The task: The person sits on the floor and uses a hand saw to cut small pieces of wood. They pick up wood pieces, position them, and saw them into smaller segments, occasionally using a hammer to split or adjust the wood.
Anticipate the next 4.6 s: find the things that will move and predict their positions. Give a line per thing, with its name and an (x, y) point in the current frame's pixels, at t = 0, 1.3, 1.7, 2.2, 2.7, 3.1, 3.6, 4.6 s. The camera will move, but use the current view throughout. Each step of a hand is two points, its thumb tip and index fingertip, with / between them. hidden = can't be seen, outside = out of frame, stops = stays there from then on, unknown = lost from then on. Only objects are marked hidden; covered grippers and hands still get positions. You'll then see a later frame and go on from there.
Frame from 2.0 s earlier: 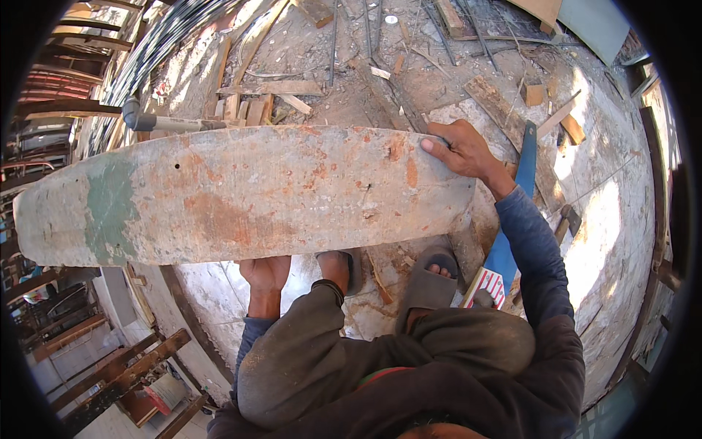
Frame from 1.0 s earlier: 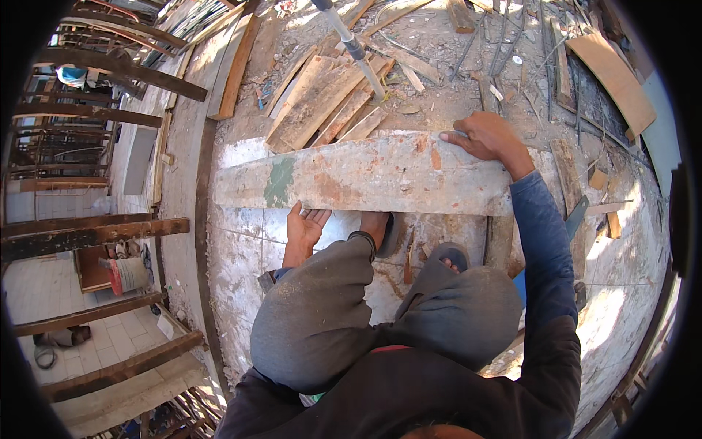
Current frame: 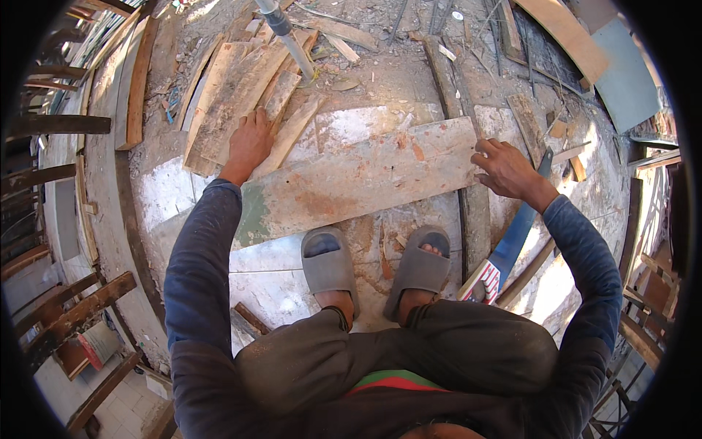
narrow wood strip with reddish stains: (278, 97) (402, 154) (400, 153) (402, 151) (396, 143) stops
left hand: (270, 133)/(262, 108) (332, 174)/(327, 149) (326, 182)/(325, 160) (323, 176)/(321, 161) (324, 172)/(316, 152) (325, 172)/(319, 152) stops
right hand: (483, 179)/(478, 162) (466, 157)/(477, 131) (467, 153)/(474, 127) (469, 143)/(476, 126) (468, 136)/(476, 128) stops

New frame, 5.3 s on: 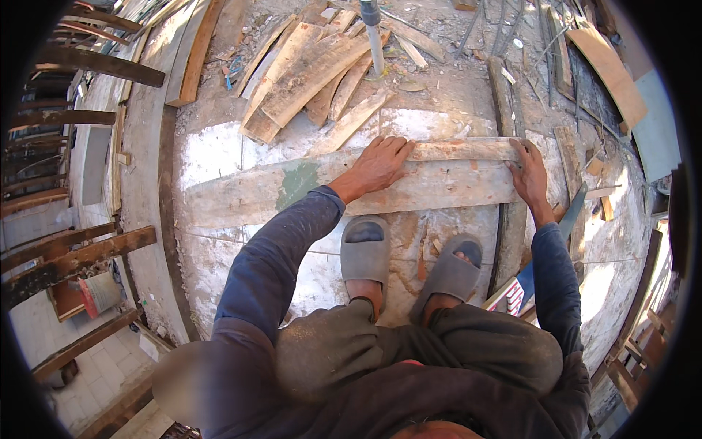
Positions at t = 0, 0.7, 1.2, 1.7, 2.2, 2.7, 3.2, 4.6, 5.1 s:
long wide plank with green paint patch: (358, 198) (358, 198) (358, 198) (358, 198) (358, 198) (358, 198) (358, 198) (395, 188) (436, 174)
narrow wood strip with reddish stains: (454, 149) (316, 104) (351, 75) stops
short pale board with dark speckles: (279, 70) (279, 70) (277, 67) (263, 68) (291, 131) (443, 146) (437, 148) (462, 159) (518, 151)
left hand: (403, 166)/(408, 140) (298, 164)/(291, 153) (246, 107)/(238, 103) (228, 98)/(223, 100) (238, 155)/(242, 175) (398, 155)/(385, 129) (376, 192)/(365, 144) (392, 149)/(368, 153) (458, 137)/(433, 128)
right hand: (511, 165)/(513, 140) (501, 166)/(506, 150) (503, 172)/(508, 152) (503, 172)/(507, 151) (506, 165)/(509, 150) (520, 158)/(526, 144) (499, 156)/(513, 135) (537, 176)/(543, 173) (550, 183)/(562, 187)

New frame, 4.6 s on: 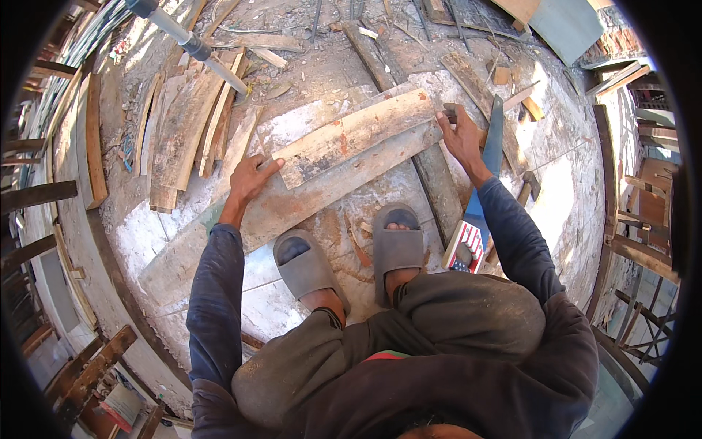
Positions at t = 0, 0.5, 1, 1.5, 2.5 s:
long wide plank with green paint patch: (298, 195) (332, 163) stops
short pale board with dark speckles: (353, 135) (408, 99) stops
thin bent metal wire: hidden hidden (498, 64) (497, 25) hidden
left hand: (282, 160)/(265, 173) (340, 117)/(316, 119) (328, 170)/(325, 134) (327, 174)/(327, 139) (329, 165)/(322, 130)
right hand: (439, 114)/(445, 107) (458, 113)/(473, 111) (490, 83)/(487, 85) (479, 49)/(479, 54) (454, 87)/(464, 72)

